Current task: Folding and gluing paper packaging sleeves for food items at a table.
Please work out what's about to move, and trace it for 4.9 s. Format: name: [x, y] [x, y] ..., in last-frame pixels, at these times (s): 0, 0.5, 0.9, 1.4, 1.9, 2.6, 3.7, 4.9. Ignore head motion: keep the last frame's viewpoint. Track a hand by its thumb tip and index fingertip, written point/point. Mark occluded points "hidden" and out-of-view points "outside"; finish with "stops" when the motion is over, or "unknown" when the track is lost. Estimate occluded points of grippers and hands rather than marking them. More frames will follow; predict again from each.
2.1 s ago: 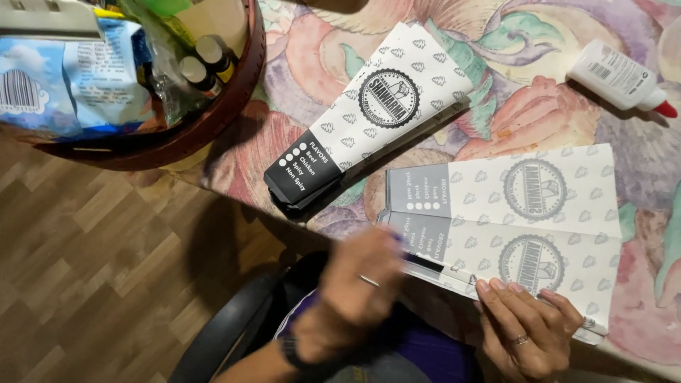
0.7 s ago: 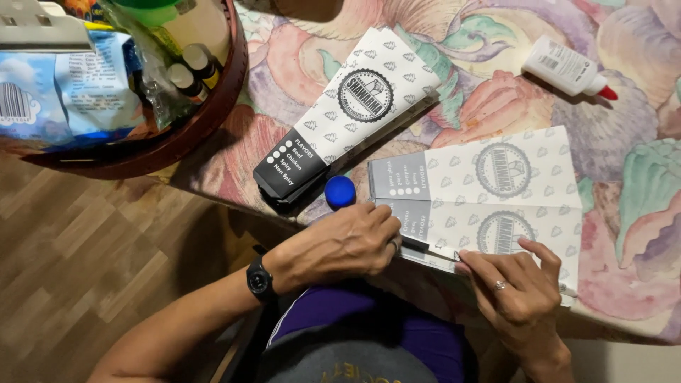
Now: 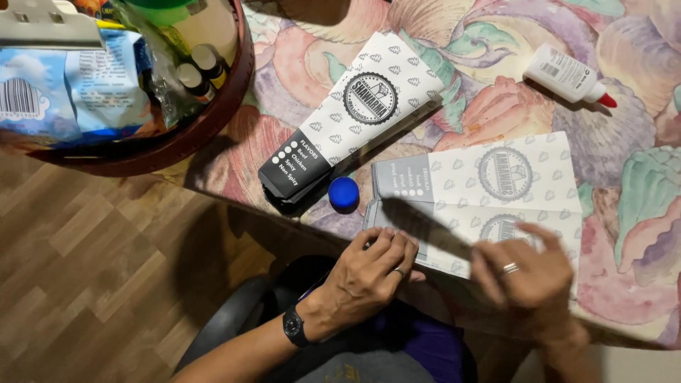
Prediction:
printed shawarma paper sleeve: [479, 229] [511, 181] [483, 207] [484, 211] [488, 225] [484, 219] [490, 226] [487, 227]
left hand: [427, 274]/[415, 242] [432, 267]/[415, 240] [441, 271]/[430, 223] [442, 274]/[431, 225] [446, 267]/[428, 234] [414, 214]/[405, 224] [409, 210]/[416, 214] [414, 226]/[418, 239]
right hand: [482, 246]/[485, 254] [487, 252]/[496, 251] [465, 242]/[469, 236] [482, 146]/[485, 143] [451, 240]/[451, 236] [451, 243]/[452, 238] [537, 293]/[539, 289] [552, 303]/[542, 286]

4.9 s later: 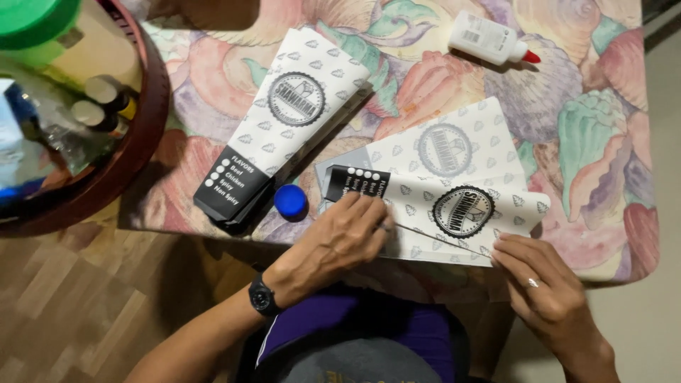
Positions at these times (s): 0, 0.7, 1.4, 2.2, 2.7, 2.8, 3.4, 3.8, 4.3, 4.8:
blue bottle cap: [291, 201] [291, 201] [284, 226] [418, 206] [502, 194] [521, 198] [444, 186] [488, 192] [543, 200] [563, 199]
printed shawarma paper sleeve: [434, 205] [428, 199] [448, 205] [431, 203] [425, 207] [426, 208] [423, 209] [425, 212] [424, 210] [430, 209]
left hand: [364, 219]/[370, 232] [398, 249]/[423, 228] [395, 252]/[402, 246] [397, 258]/[420, 242] [380, 250]/[418, 225] [376, 251]/[417, 226] [378, 258]/[423, 227] [376, 267]/[421, 235] [403, 251]/[405, 226] [394, 197]/[434, 195]
right hand: [508, 267]/[496, 253] [384, 229]/[381, 214] [291, 237]/[283, 225] [355, 202]/[334, 179] [494, 210]/[488, 193] [512, 217]/[506, 197] [445, 201]/[429, 184] [395, 194]/[376, 182] [531, 212]/[533, 189] [557, 202]/[564, 185]

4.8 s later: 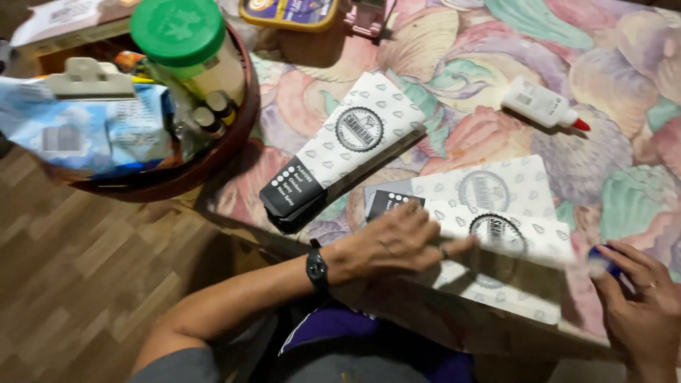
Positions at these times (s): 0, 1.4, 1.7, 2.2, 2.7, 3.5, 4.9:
printed shawarma paper sleeve: [468, 243] [341, 148] stops
printed shawarma paper sleeve: [462, 210] [462, 226] [462, 225] [462, 225] [462, 225] [443, 253] [456, 225]
left hand: [436, 226]/[474, 230] [415, 277]/[413, 260] [411, 268]/[413, 264] [406, 266]/[413, 262] [413, 265]/[416, 261] [358, 248]/[349, 233] [370, 237]/[364, 217]
right hand: [596, 263]/[606, 247] [489, 303]/[489, 285] [483, 296]/[485, 282] [482, 295]/[484, 284] [483, 279]/[488, 280] [513, 272]/[510, 268] [497, 271]/[496, 272]

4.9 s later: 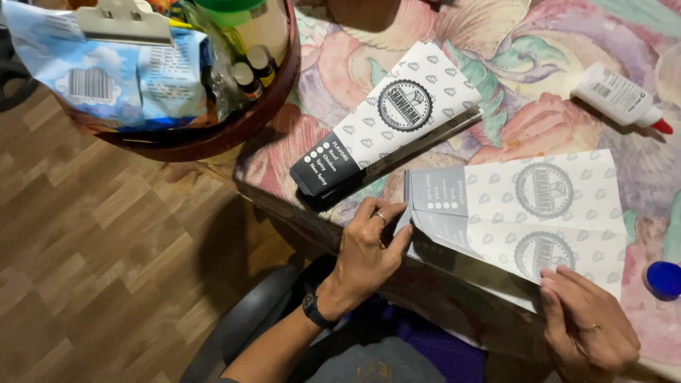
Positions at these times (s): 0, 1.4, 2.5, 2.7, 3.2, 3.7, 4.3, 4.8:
left hand: [407, 225]/[403, 202] [398, 234]/[406, 201] [412, 256]/[407, 202] [409, 257]/[406, 206] [413, 257]/[419, 214] [416, 258]/[420, 217] [417, 259]/[418, 211] [420, 258]/[416, 210]
right hand: [549, 277]/[546, 278] [517, 295]/[527, 289] [530, 298]/[539, 295] [528, 300]/[539, 294] [572, 335]/[615, 315] [569, 325]/[612, 313] [562, 324]/[617, 297] [558, 328]/[607, 292]

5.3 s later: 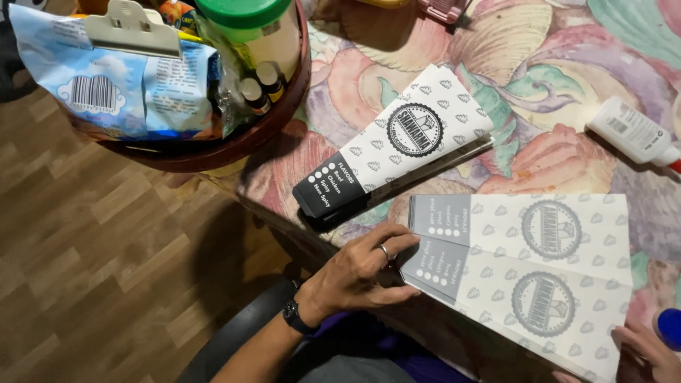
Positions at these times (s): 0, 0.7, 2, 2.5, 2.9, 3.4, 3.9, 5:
printed shawarma paper sleeve: [519, 260] [525, 260] [505, 253] [502, 254] [503, 255] [517, 260] stops
left hand: [420, 289]/[416, 237] [415, 288]/[413, 226] [391, 265]/[406, 226] [397, 263]/[408, 225] [395, 272]/[408, 256] [398, 269]/[391, 275] [401, 274]/[416, 242] [397, 276]/[410, 240]
right hand: [613, 351]/[611, 335] [630, 360]/[623, 332] unknown

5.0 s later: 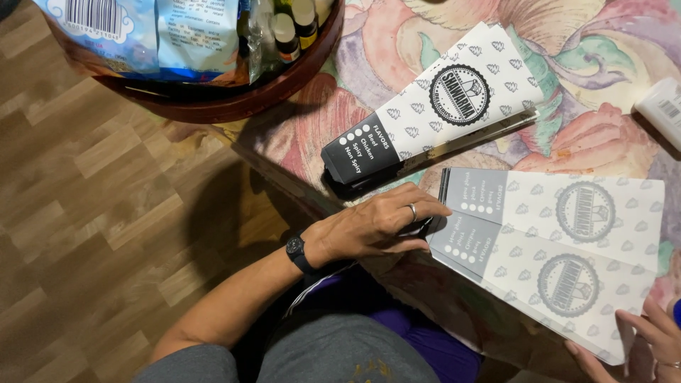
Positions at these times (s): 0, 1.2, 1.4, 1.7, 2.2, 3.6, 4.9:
printed shawarma paper sleeve: [549, 239] [546, 237] [551, 238] [566, 237] stops
left hand: [429, 249]/[446, 213] [450, 268]/[450, 222] [460, 266]/[455, 222] [460, 264]/[455, 220] [458, 263]/[455, 218] [485, 271]/[475, 255] [493, 250]/[475, 252]
right hand: [562, 350]/[616, 315] [570, 341]/[624, 309] [574, 344]/[628, 312] [560, 336]/[604, 308] [527, 304]/[545, 296] [542, 295]/[547, 294] [515, 304]/[543, 295]

